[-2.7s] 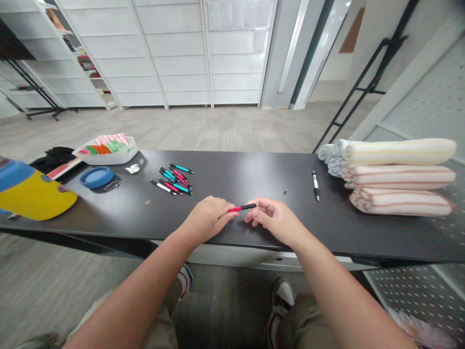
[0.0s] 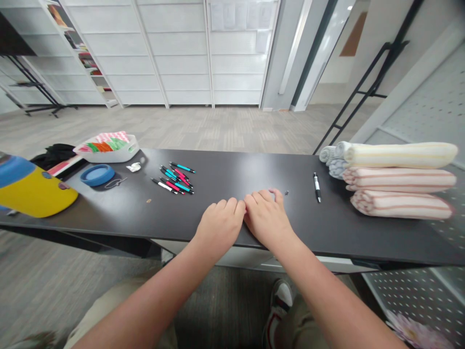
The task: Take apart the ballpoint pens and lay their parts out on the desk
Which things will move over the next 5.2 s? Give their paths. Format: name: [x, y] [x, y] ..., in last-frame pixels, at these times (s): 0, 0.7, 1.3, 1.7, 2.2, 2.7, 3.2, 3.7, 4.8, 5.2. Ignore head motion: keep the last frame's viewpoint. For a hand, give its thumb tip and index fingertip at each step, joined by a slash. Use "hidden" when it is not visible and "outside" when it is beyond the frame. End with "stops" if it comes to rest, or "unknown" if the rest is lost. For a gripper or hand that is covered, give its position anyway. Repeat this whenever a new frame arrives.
pink pen barrel: hidden hidden [228, 198] [231, 201] [233, 204] [235, 207] [235, 207] [236, 207] [234, 207] [232, 202]
left hand: [242, 213]/[239, 213] [246, 214]/[237, 232] [228, 203]/[222, 202] [231, 207]/[225, 206] [233, 210]/[226, 208] [233, 212]/[227, 210] [233, 212]/[228, 209] [234, 212]/[228, 210] [234, 212]/[227, 210] [226, 208]/[233, 203]
right hand: [246, 207]/[248, 209] [246, 204]/[249, 215] [302, 189]/[266, 177] [306, 182]/[266, 180] [268, 194]/[259, 184] [246, 211]/[243, 205] [248, 209]/[246, 202] [247, 212]/[248, 201] [250, 208]/[246, 210] [254, 203]/[252, 202]

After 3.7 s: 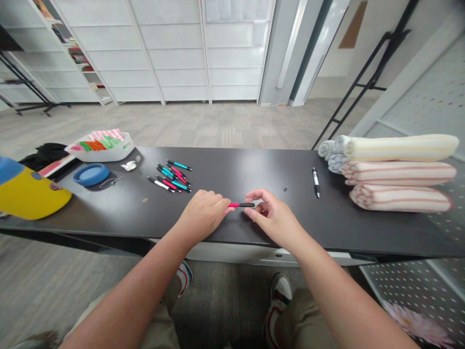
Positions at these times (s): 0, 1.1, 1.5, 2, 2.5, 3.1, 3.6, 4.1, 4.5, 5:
black pen grip section: hidden hidden [249, 199] [252, 198] [250, 200] [249, 206] [252, 201] [249, 205] [250, 201] [267, 194]
left hand: [232, 210]/[226, 208] [232, 209]/[226, 208] [224, 206]/[231, 201] stops
right hand: [245, 209]/[246, 199] [248, 205]/[244, 207] [252, 200]/[250, 199] [254, 202]/[256, 201] [255, 203]/[250, 201] [253, 201]/[246, 196] [255, 199]/[258, 197] [254, 200]/[255, 198] [255, 204]/[256, 206] [269, 197]/[270, 196]

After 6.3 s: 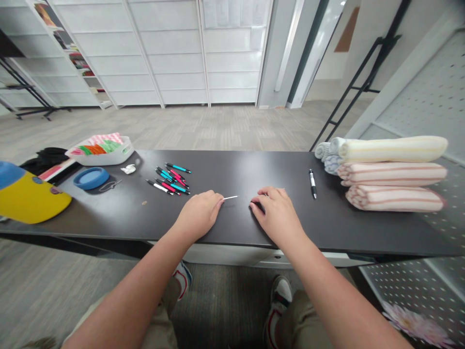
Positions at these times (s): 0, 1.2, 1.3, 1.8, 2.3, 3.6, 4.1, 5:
pink pen barrel: hidden hidden hidden hidden [216, 192] [220, 205] [212, 195] [239, 217]
thin white ink refill: [229, 198] [231, 200] [234, 202] [239, 198] [239, 205] [251, 196] stops
small pen spring: hidden [253, 204] hidden hidden hidden hidden hidden [263, 196]
left hand: [223, 202]/[221, 205] [223, 204]/[223, 206] [225, 206]/[226, 207] [217, 199]/[222, 191] [215, 198]/[219, 184] [223, 207]/[227, 201] [219, 199]/[216, 195] [234, 223]/[231, 216]
right hand: [253, 204]/[252, 203] [261, 200]/[259, 194] [253, 205]/[251, 194] [252, 204]/[251, 207] [247, 210]/[253, 214] [254, 203]/[257, 208] [252, 205]/[256, 208] [238, 223]/[237, 214]

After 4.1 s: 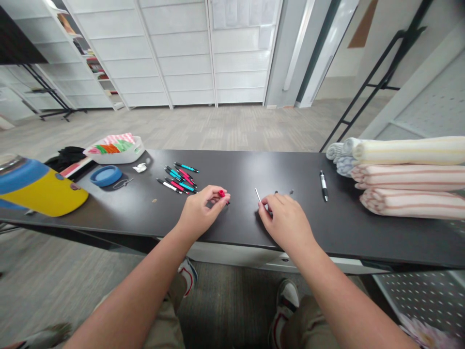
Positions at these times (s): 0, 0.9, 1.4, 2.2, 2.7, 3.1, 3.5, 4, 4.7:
pink pen barrel: [221, 194] [248, 218] [249, 204] [246, 198] [237, 200] [245, 205] [244, 202] [256, 193] [263, 189]
thin white ink refill: [259, 197] [277, 188] stops
left hand: [228, 199]/[225, 195] [242, 223]/[239, 216] [236, 210]/[235, 206] [230, 202]/[229, 207] [236, 212]/[227, 215] [241, 220]/[232, 218] [226, 208]/[219, 211] [183, 188]/[171, 184] [186, 191]/[175, 185]
right hand: [261, 205]/[264, 208] [247, 223]/[245, 214] [256, 208]/[255, 203] [265, 202]/[268, 193] [294, 188]/[294, 186] [261, 206]/[256, 202] [251, 218]/[248, 212] [260, 208]/[259, 202] [273, 198]/[271, 196]

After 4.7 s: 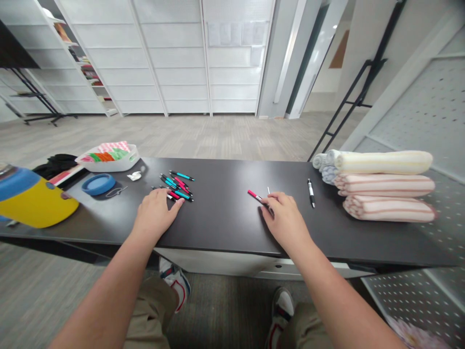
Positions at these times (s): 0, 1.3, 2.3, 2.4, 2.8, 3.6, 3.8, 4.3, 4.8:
white pen barrel: [169, 196] [203, 219] [237, 215] stops
left hand: [181, 199]/[171, 193] [200, 218]/[209, 217] [231, 220]/[233, 214] [238, 221]/[235, 217] [239, 220]/[231, 220] stops
right hand: [266, 206]/[264, 203] [282, 197]/[279, 190] [248, 218]/[251, 229] [248, 217]/[252, 229] [251, 212]/[261, 228] [249, 219]/[246, 220] [250, 217]/[249, 223] [251, 215]/[252, 224] [251, 217]/[250, 220]

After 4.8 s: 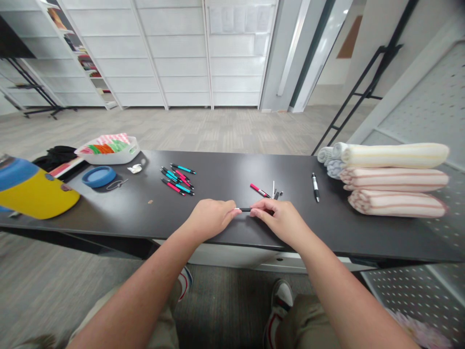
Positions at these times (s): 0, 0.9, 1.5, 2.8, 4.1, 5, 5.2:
small pen tip cone: hidden [260, 200] [286, 204] [289, 207] stops
right hand: [253, 211]/[252, 213] [261, 203]/[260, 201] [290, 208]/[286, 204] [252, 210]/[258, 224] [249, 215]/[249, 214] [249, 215]/[246, 203] [252, 212]/[247, 214]

